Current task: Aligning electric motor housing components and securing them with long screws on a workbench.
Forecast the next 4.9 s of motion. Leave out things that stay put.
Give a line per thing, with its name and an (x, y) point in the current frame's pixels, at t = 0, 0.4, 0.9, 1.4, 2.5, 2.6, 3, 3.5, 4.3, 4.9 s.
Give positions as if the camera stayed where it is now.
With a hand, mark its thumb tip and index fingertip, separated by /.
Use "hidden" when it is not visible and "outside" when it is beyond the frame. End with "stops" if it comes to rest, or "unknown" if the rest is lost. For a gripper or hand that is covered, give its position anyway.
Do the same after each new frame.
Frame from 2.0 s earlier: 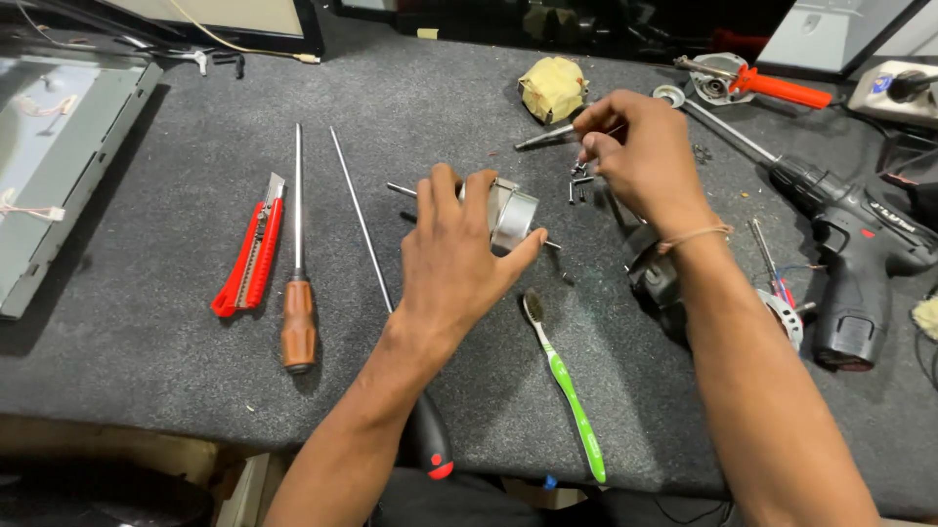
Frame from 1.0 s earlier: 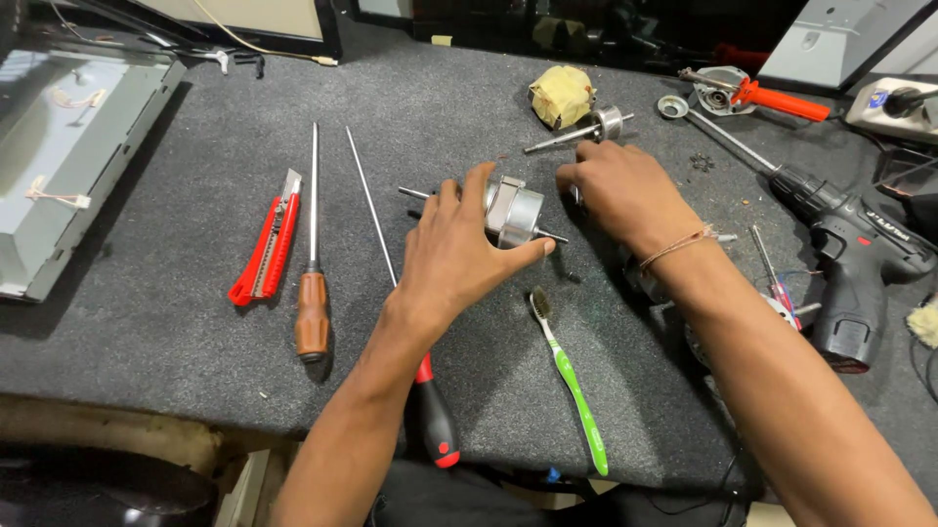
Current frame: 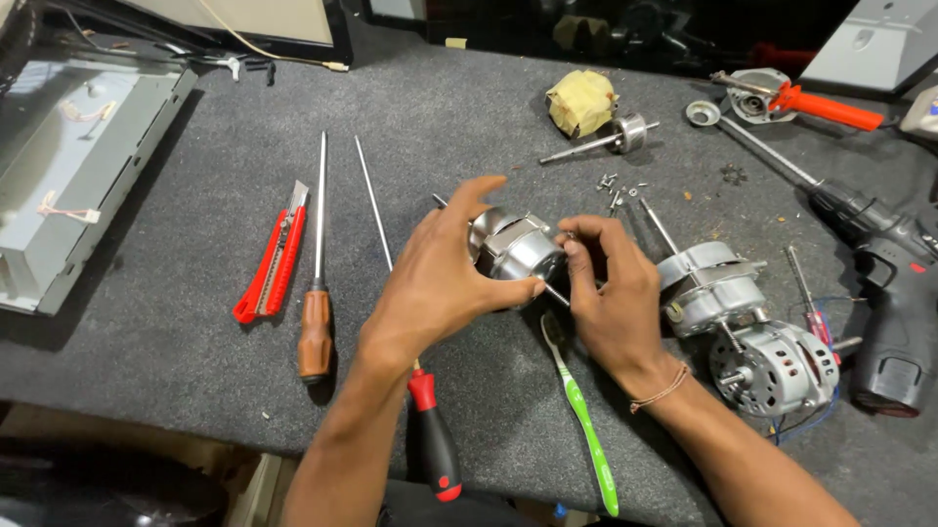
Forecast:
silver motor with long shaft and side pin: (513, 249) (530, 252) (542, 274) (545, 276) (558, 267) (559, 265) (557, 270) stops
small silver screw: (567, 239) (585, 241) (595, 257) (558, 242) (583, 222) (585, 220) hidden hidden hidden hidden
left hand: (537, 294)/(505, 184) (476, 244)/(506, 183) (523, 303)/(556, 236) (531, 300)/(559, 218) (572, 249)/(574, 206) (571, 245)/(584, 209) (563, 246)/(580, 220) (566, 249)/(580, 229) (564, 242)/(577, 223) (576, 265)/(581, 243)
right hand: (572, 241)/(563, 227) (587, 244)/(584, 231) (595, 260)/(591, 252) (557, 255)/(552, 223) (580, 222)/(584, 203) (582, 221)/(585, 203) (579, 223)/(578, 209) (574, 227)/(576, 208) (590, 235)/(586, 223) (608, 269)/(585, 240)

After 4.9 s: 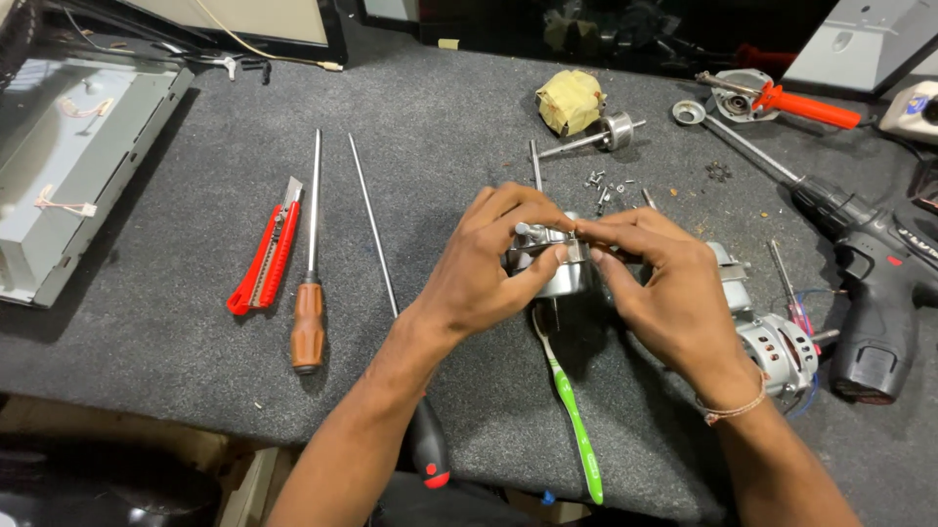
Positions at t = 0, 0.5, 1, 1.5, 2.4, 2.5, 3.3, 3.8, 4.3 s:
silver motor with long shaft and side pin: (551, 259) (545, 264) (545, 259) (538, 261) (538, 259) (536, 254) (527, 245) stops
left hand: (564, 249)/(569, 228) (549, 244)/(551, 233) (547, 255)/(557, 220) (543, 277)/(544, 230) (556, 252)/(536, 231) (553, 248)/(532, 224) (546, 221)/(512, 215) stops
right hand: (595, 255)/(572, 227) (554, 302)/(561, 241) (584, 292)/(567, 219) (584, 291)/(552, 227) (578, 277)/(582, 207) (638, 229)/(637, 181) (625, 188)/(622, 180) (624, 167)/(621, 152) (557, 229)/(552, 207)

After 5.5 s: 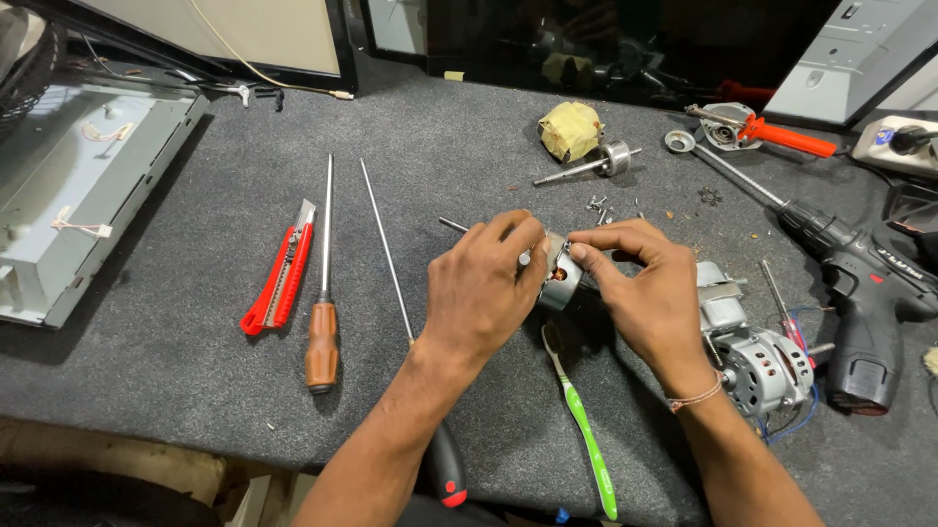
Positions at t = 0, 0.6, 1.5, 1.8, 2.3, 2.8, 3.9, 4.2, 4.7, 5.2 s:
right hand: (571, 247)/(569, 235) (570, 240)/(572, 238) (582, 229)/(585, 234) (573, 234)/(582, 238) stops

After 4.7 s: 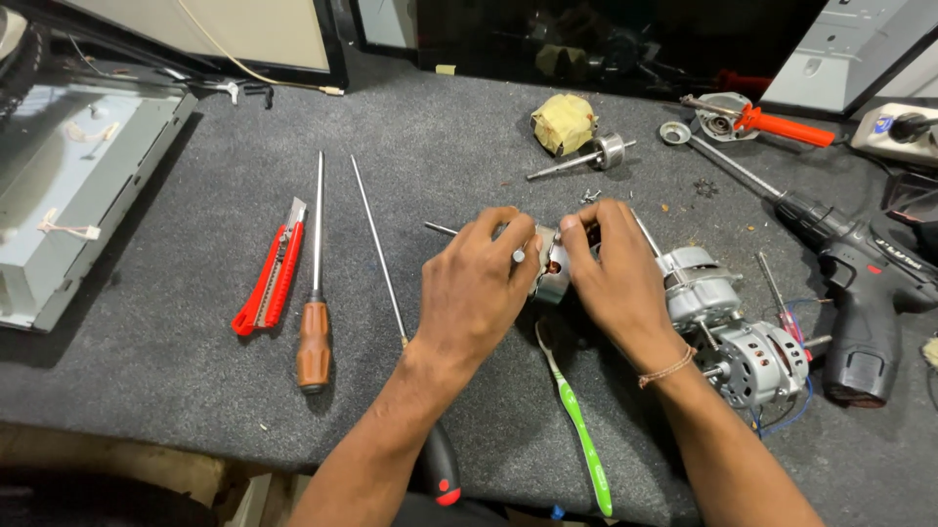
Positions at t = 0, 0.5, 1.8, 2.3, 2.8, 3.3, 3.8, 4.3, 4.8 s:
silver motor with long shaft and side pin: (541, 263) (539, 263) (542, 263) (541, 257) (542, 259) (544, 259) (533, 253) (523, 244) (522, 244)
left hand: (537, 240)/(525, 249) (535, 238)/(523, 247) (540, 241)/(529, 245) (538, 241)/(532, 228) (539, 241)/(529, 232) (540, 241)/(534, 240) (528, 234)/(521, 225) (515, 221)/(505, 218) (521, 208)/(507, 212)
right hand: (570, 221)/(577, 228) (565, 226)/(573, 232) (559, 233)/(562, 232) (554, 231)/(557, 232) (555, 232)/(562, 233) (556, 225)/(567, 235) (605, 216)/(596, 205) (606, 211)/(598, 200) (597, 207)/(592, 209)

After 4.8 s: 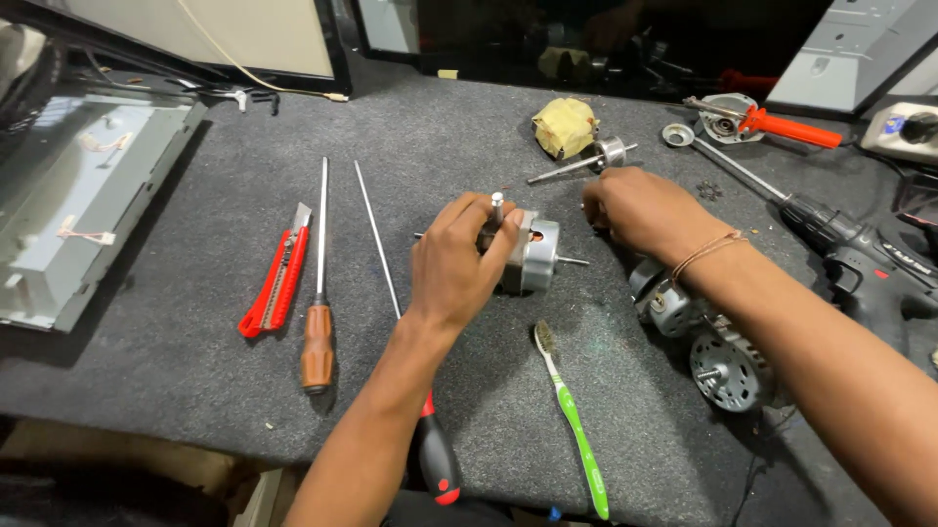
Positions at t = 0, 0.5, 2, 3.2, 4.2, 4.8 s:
grey motor with long shaft: (671, 297) (671, 297) (671, 297) (671, 297) (703, 284) (704, 261)
right hand: (599, 212)/(595, 213) (617, 176)/(614, 158) (636, 200)/(626, 188) (670, 224)/(669, 218) (694, 233)/(687, 234) (710, 182)/(710, 183)

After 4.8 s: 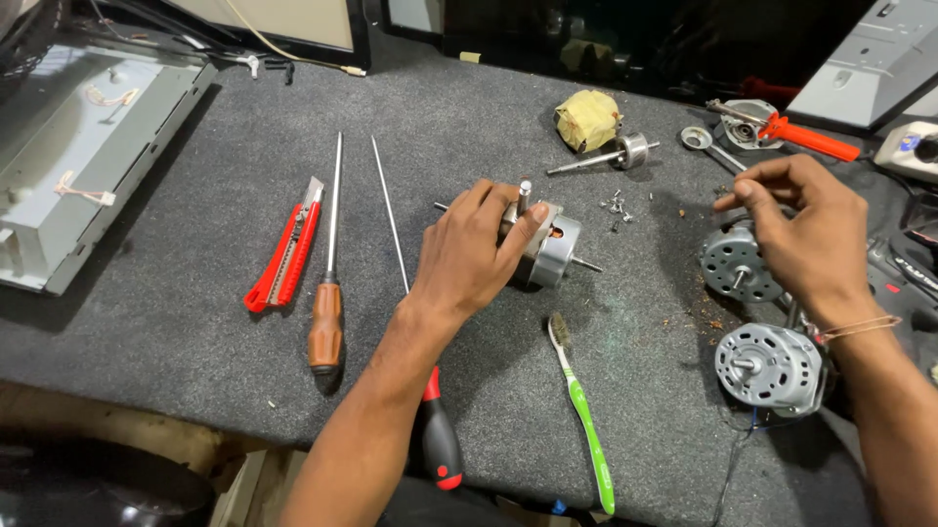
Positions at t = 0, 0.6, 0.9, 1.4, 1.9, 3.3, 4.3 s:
silver motor with long shaft and side pin: (539, 243) (541, 242) (542, 242) (543, 244) (520, 238) (531, 239) (529, 239)
left hand: (541, 211)/(519, 204) (540, 210)/(520, 208) (540, 209)/(519, 208) (545, 205)/(515, 217) (498, 188)/(493, 238) (509, 214)/(496, 246) (507, 207)/(497, 241)
right hand: (738, 184)/(738, 185) (676, 209)/(651, 189) (661, 207)/(651, 193) (618, 232)/(611, 208) (627, 233)/(622, 214) (675, 217)/(648, 203) (660, 211)/(635, 190)

